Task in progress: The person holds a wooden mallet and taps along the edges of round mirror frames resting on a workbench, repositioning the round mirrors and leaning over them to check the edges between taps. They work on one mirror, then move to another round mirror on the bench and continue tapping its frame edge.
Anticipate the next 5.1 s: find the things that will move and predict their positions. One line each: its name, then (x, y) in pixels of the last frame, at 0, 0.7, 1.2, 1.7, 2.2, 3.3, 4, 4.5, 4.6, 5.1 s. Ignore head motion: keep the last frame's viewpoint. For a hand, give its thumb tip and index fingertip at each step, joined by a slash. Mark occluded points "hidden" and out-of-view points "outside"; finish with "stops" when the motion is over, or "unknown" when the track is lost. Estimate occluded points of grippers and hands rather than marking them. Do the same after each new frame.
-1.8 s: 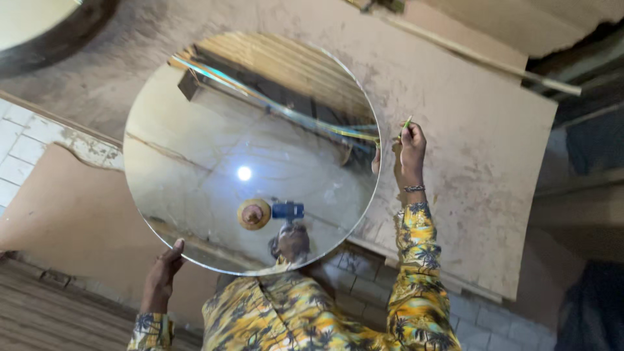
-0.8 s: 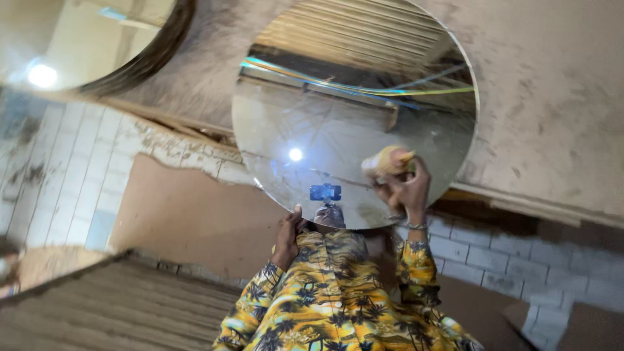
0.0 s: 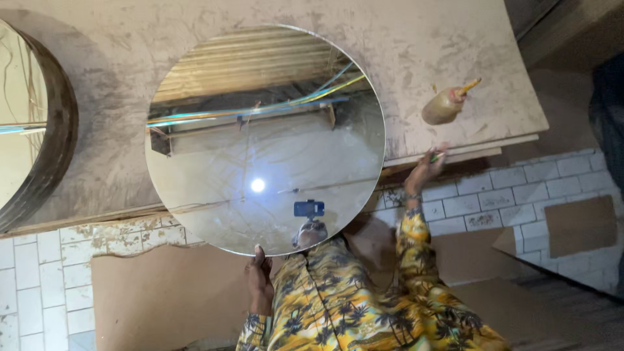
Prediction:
round mirror with gold edge: (265, 140) (272, 135) (280, 104) (281, 83) (278, 75) (282, 74) (287, 67) (289, 91) (296, 93) (297, 92)
small green cutter: (437, 156) (383, 149) (396, 159) (391, 156) (371, 149) (389, 112) (391, 104) (325, 16) outside outside
left hand: (257, 248)/(261, 249) (264, 240)/(270, 240) (273, 199)/(279, 206) (279, 171)/(281, 187) (275, 161)/(278, 180) (200, 135)/(176, 120) (202, 134)/(177, 120) (209, 152)/(186, 138) (212, 160)/(189, 144) (218, 173)/(201, 159)
right hand: (431, 141)/(452, 136) (380, 152)/(390, 137) (391, 162)/(399, 150) (387, 158)/(393, 148) (372, 155)/(371, 142) (373, 104)/(374, 109) (377, 93)/(380, 94) outside outside outside

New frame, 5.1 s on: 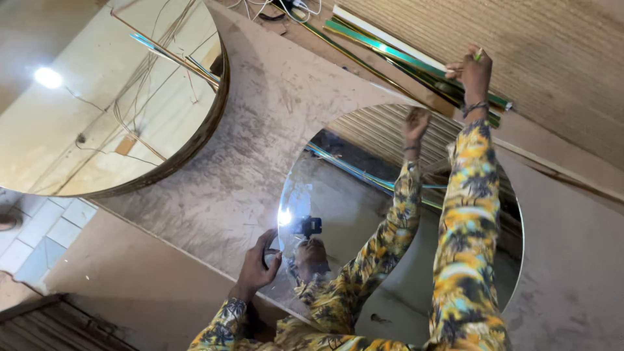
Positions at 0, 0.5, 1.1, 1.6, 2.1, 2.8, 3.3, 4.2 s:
round mirror with gold edge: (400, 229) (429, 214) stops
round mirror with gold edge: (97, 83) (97, 83) (97, 83) (97, 83) (97, 83) (94, 76) (121, 74) (135, 82)
small green cutter: (478, 55) (326, 99) (284, 14) outside hidden hidden hidden hidden
left hand: (279, 253)/(274, 229) (296, 249)/(295, 230) (200, 232)/(207, 220) (203, 207)/(208, 197) unknown
right hand: (456, 39)/(455, 38) (325, 96)/(322, 87) (277, 8)/outside outside outside (230, 147)/(247, 134) (211, 156)/(231, 141) (227, 137)/(253, 130)

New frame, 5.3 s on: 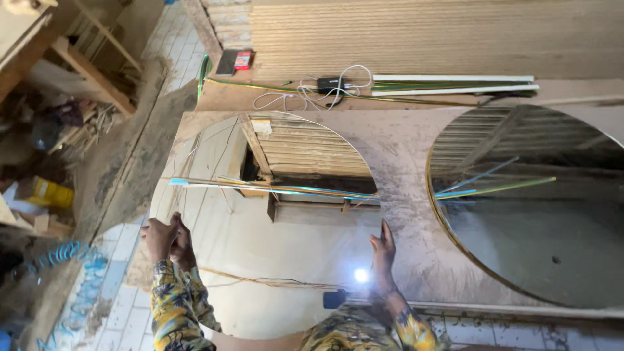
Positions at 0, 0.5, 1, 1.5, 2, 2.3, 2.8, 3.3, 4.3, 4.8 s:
round mirror with gold edge: (265, 224) (278, 221) (277, 210) (310, 260) (314, 278) (311, 290) (404, 275) (505, 311) (507, 289) (508, 285)
left hand: (181, 209)/(154, 221) (184, 265)/(170, 286) (192, 296)/(200, 300) (213, 350)/(224, 341) (192, 300)/(207, 317) (200, 297)/(193, 317) (292, 272)/(284, 282) (383, 258)/(368, 268) (391, 304)/(391, 293) (395, 300)/(394, 292)
right hand: (373, 235)/(382, 216) (379, 215)/(377, 209) (382, 207)/(376, 204) (421, 245)/(412, 242) (428, 270)/(420, 263) (446, 296)/(438, 289) (560, 328)/(546, 318) outside outside/(617, 334) outside

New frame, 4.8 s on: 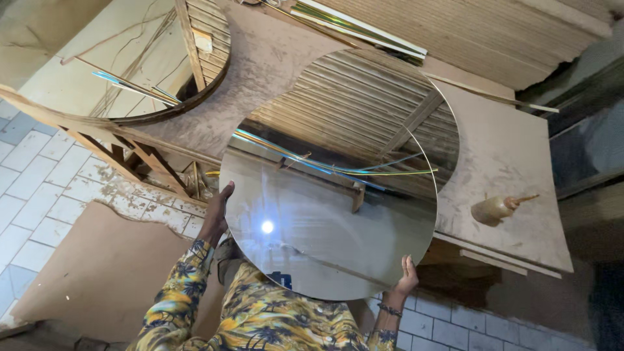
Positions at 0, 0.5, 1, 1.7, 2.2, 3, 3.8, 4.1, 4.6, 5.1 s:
round mirror with gold edge: (329, 195) (342, 166) (348, 167) (344, 163) (346, 162) (349, 159) (328, 165) stops
glue squeeze bottle with nozzle: (494, 211) (494, 211) (494, 211) (494, 211) (494, 211) (489, 211) (249, 270) (240, 242) (247, 211) (256, 229)
left hand: (233, 182)/(241, 183) (252, 152)/(257, 151) (257, 185)/(245, 174) (254, 196)/(249, 188) (263, 204)/(246, 193) (299, 231)/(276, 225) (271, 267)/(230, 271) (261, 237)/(231, 240) (262, 207)/(243, 207) (269, 229)/(252, 228)
right hand: (413, 254)/(408, 247) (421, 217)/(414, 212) (421, 235)/(431, 231) (422, 222)/(422, 229) (423, 226)/(432, 217) (475, 207)/(504, 198) (298, 249)/(286, 237) (300, 188)/(283, 163) (303, 175)/(284, 155) (311, 180)/(286, 172)

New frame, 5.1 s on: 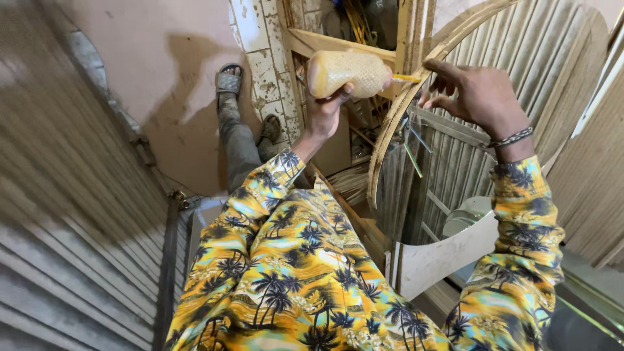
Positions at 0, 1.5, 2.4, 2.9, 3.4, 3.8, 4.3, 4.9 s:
glue squeeze bottle with nozzle: (349, 75) (303, 144) (279, 139) (290, 115) (327, 56) (335, 52) (321, 70) (297, 97)
left hand: (351, 88)/(332, 56) (295, 140)/(293, 123) (286, 152)/(276, 144) (314, 126)/(286, 83) (339, 74)/(320, 34) (342, 66)/(323, 35) (327, 82)/(315, 55) (303, 100)/(295, 78)
right hand: (430, 106)/(429, 62) (388, 135)/(368, 114) (400, 102)/(389, 71) (431, 80)/(406, 63) (404, 132)/(385, 109) (409, 92)/(420, 43) (415, 98)/(414, 55) (398, 114)/(384, 70)

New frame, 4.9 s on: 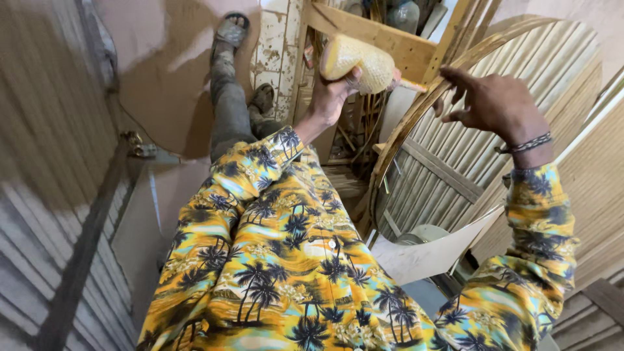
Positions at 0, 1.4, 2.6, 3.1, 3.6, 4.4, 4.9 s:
glue squeeze bottle with nozzle: (359, 65) (318, 118) (313, 88) (302, 70) (309, 65) (313, 83) (313, 91)
left hand: (358, 72)/(349, 49) (306, 121)/(316, 106) (301, 89)/(311, 75) (288, 76)/(301, 57) (296, 76)/(312, 53) (319, 98)/(308, 70) (312, 102)/(304, 77)
right hand: (444, 120)/(443, 73) (403, 169)/(381, 135) (427, 122)/(404, 104) (406, 106)/(411, 110) (483, 42)/(466, 10) (418, 81)/(412, 40) (409, 82)/(398, 59)

